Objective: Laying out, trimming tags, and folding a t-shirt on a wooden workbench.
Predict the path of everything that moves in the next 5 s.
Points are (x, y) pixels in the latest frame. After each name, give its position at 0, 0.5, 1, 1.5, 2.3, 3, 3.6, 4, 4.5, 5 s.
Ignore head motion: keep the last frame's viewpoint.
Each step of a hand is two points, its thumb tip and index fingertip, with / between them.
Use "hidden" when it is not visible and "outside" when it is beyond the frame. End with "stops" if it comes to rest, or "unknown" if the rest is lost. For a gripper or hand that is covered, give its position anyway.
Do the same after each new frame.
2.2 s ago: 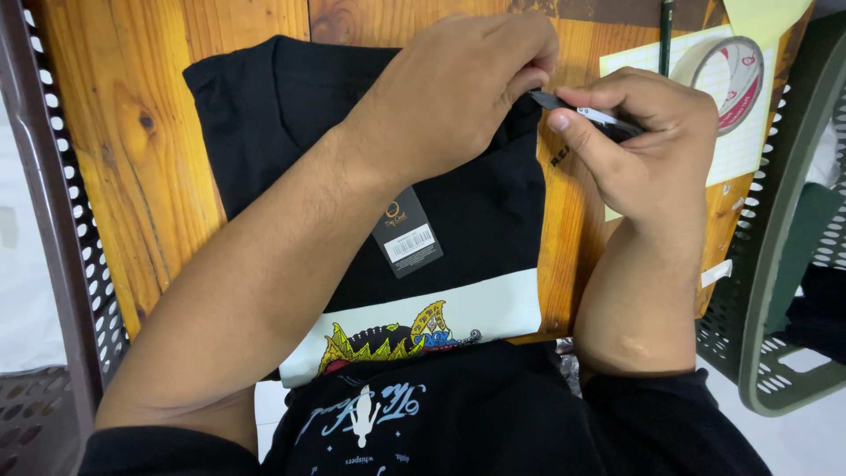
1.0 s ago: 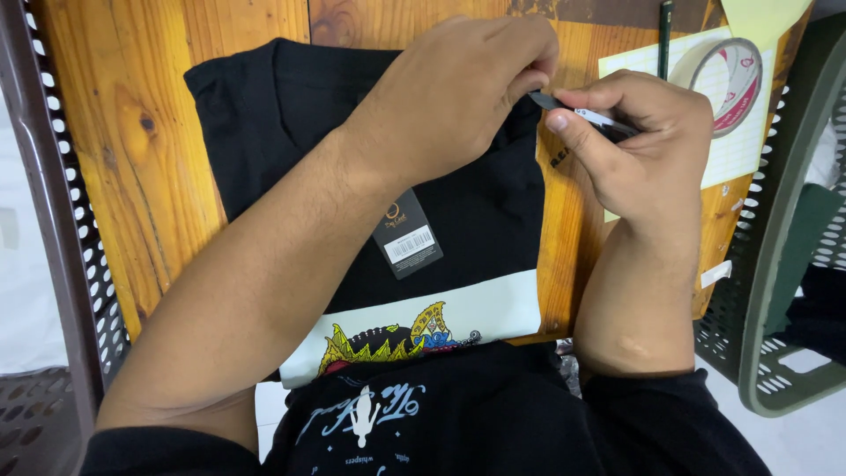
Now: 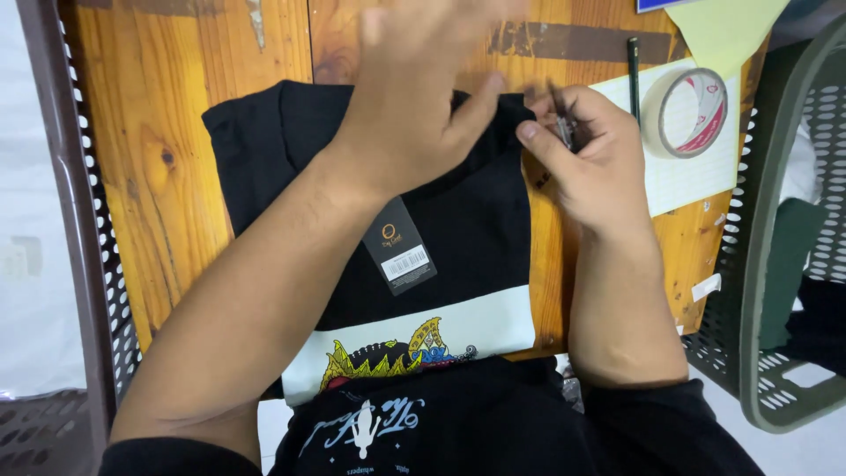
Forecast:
black t-shirt with colorful print: (390, 238) (400, 240) (414, 251) (440, 253) (417, 253) (413, 246) (415, 245) (413, 245) (402, 242) (378, 231)
black thread snips: (562, 123) (577, 119) (572, 120) (605, 120) (537, 139) (547, 110) (574, 101) (539, 122) (518, 132) (473, 103)
left hand: (492, 71)/(506, 18) (480, 96)/(505, 100) (491, 170)/(476, 154) (496, 203)/(487, 173) (479, 217)/(493, 224) (497, 288)/(510, 230) (473, 248)/(467, 182) (300, 207)/(202, 161) (257, 188)/(223, 177) (295, 327)/(252, 309)
right hand: (522, 125)/(531, 121) (531, 137)/(540, 96) (540, 125)/(539, 109) (572, 120)/(568, 116) (536, 151)/(529, 146) (542, 129)/(516, 117) (536, 115)/(539, 96) (508, 147)/(538, 101) (509, 155)/(522, 141) (460, 107)/(476, 96)

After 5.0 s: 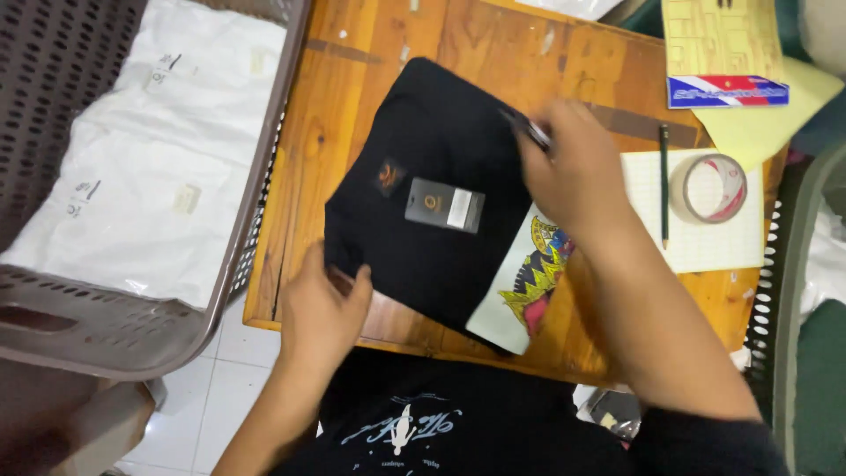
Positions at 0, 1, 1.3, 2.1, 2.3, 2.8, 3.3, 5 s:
black t-shirt with colorful print: (447, 208) (472, 193) (477, 198) (486, 229) (488, 229) (489, 226) (489, 220) (495, 154)
black thread snips: (531, 130) (594, 164) (557, 302) (589, 337) (600, 321) (615, 248) (622, 247) (649, 29)
left hand: (368, 270)/(341, 250) (418, 328)/(418, 274) (362, 249)/(353, 204) (366, 301)/(392, 283) (371, 321)/(399, 297) (375, 226)/(384, 223) (409, 274)/(416, 240) unknown
right hand: (522, 131)/(534, 126) (577, 163)/(575, 148) (526, 308)/(574, 237) (562, 355)/(555, 313) (579, 327)/(573, 309) (590, 249)/(591, 251) (577, 251)/(594, 248) (627, 13)/(647, 10)

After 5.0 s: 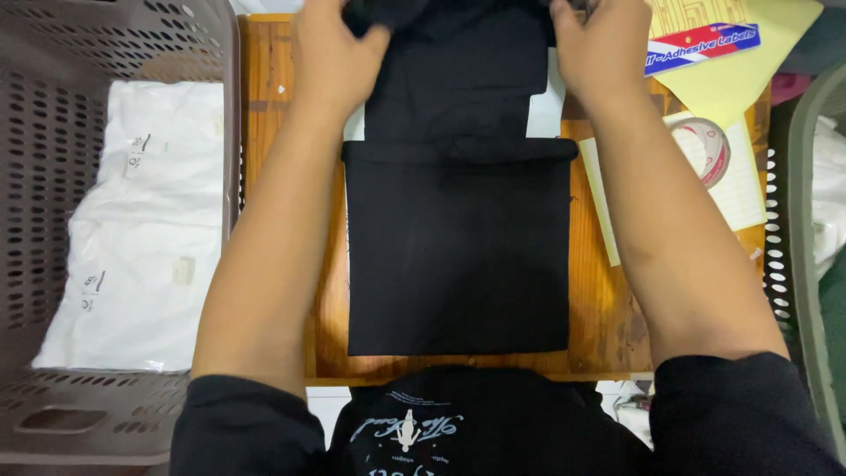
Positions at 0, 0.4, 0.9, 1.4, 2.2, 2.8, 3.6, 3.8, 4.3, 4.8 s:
black t-shirt with colorful print: (457, 165) (460, 157) (462, 169) (458, 204) (503, 319) (542, 299) (561, 299) (564, 287) (551, 280) (559, 289)
black thread snips: (582, 8) (618, 46) (571, 262) (568, 261) (669, 287) (715, 251) (596, 228) (589, 241) (577, 237) (586, 241)
right hand: outside (592, 48)/(601, 49) (541, 272)/(584, 229) (541, 283)/(572, 257) (659, 299)/(666, 269) (707, 262)/(716, 230) (558, 257)/(558, 235) (546, 259)/(544, 243) (536, 243)/(535, 236) (546, 245)/(538, 245)

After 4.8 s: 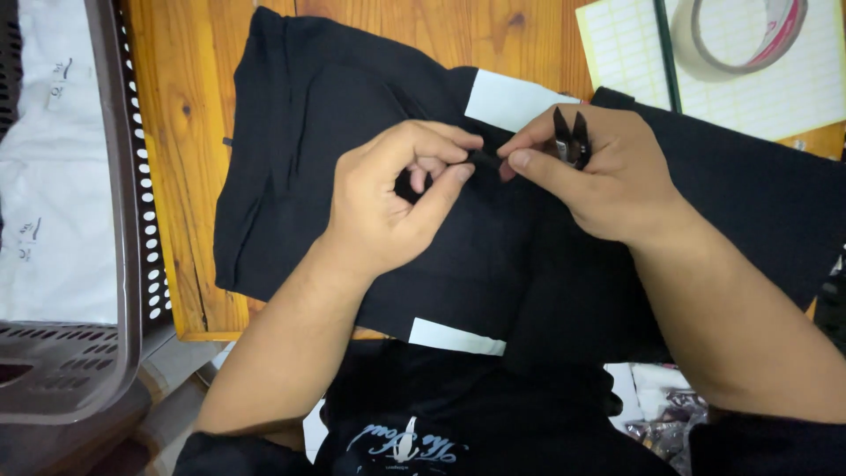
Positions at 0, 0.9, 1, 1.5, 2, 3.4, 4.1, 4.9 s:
black t-shirt with colorful print: (529, 212) (523, 192) (523, 193) (523, 190) (533, 195) (522, 206) stops
black thread snips: (571, 141) (574, 166) (574, 169) (576, 185) (560, 167) (548, 164) (549, 178) (551, 181)
left hand: (467, 161)/(462, 163) (469, 174)/(454, 173) (474, 178)/(460, 165) (476, 182)/(461, 161) (480, 179)/(472, 134) (465, 175)/(477, 159) (477, 185)/(490, 165) (478, 187)/(491, 166)

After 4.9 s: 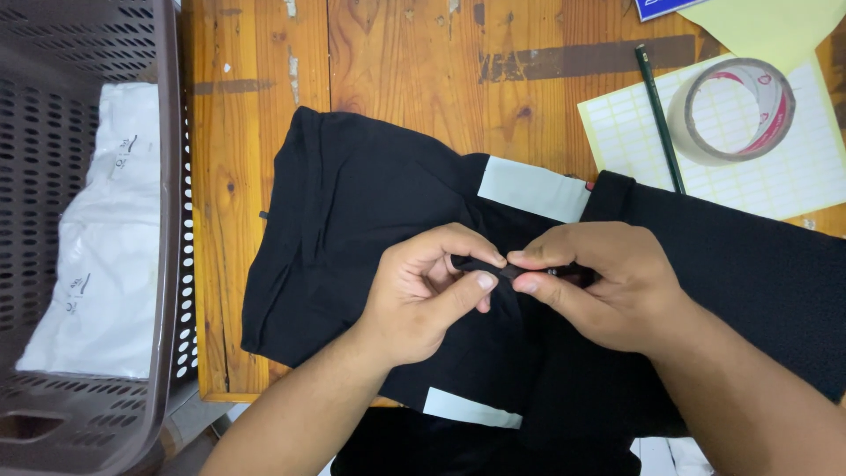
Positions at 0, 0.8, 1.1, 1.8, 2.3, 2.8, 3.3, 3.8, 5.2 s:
black t-shirt with colorful print: (535, 294) (535, 291) (521, 293) (518, 297) (525, 290) (509, 287) (506, 287) (505, 295) (499, 287)
black thread snips: (558, 272) (565, 255) (582, 221) (573, 225) (576, 219) (596, 209) (564, 263) (560, 266) (481, 230)
left hand: (490, 275)/(502, 258) (502, 269)/(507, 244) (443, 244)/(442, 206) (364, 245)/(338, 281) (394, 192)/(387, 173) (361, 181)/(360, 169) (415, 203)/(353, 201) (407, 226)/(391, 175) (383, 229)/(389, 205)
right hand: (517, 273)/(511, 260) (513, 276)/(520, 254) (547, 228)/(553, 233) (535, 239)/(532, 217) (535, 218)/(541, 217) (549, 216)/(546, 204) (516, 268)/(505, 257) (515, 281)/(493, 244) (421, 243)/(414, 224)

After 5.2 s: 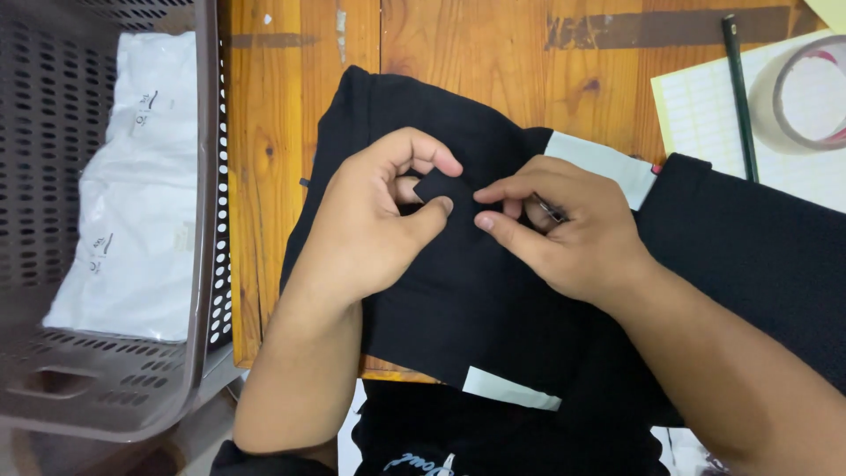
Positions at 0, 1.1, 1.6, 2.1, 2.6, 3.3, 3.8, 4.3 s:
black thread snips: (550, 210) (542, 217) (566, 169) (575, 167) (583, 166) (532, 269) (629, 165) (617, 165)
left hand: (445, 203)/(457, 178) (473, 219)/(460, 178) (444, 189)/(475, 181) (439, 199)/(449, 219) (455, 203)/(468, 188) (419, 169)/(433, 119) (410, 171)/(387, 128) (374, 259)/(369, 227)
right hand: (481, 220)/(477, 200) (488, 225)/(483, 188) (522, 169)/(516, 168) (529, 164)/(520, 161) (523, 170)/(515, 164) (536, 316)/(483, 217) (593, 178)/(597, 165) (578, 187)/(583, 149)

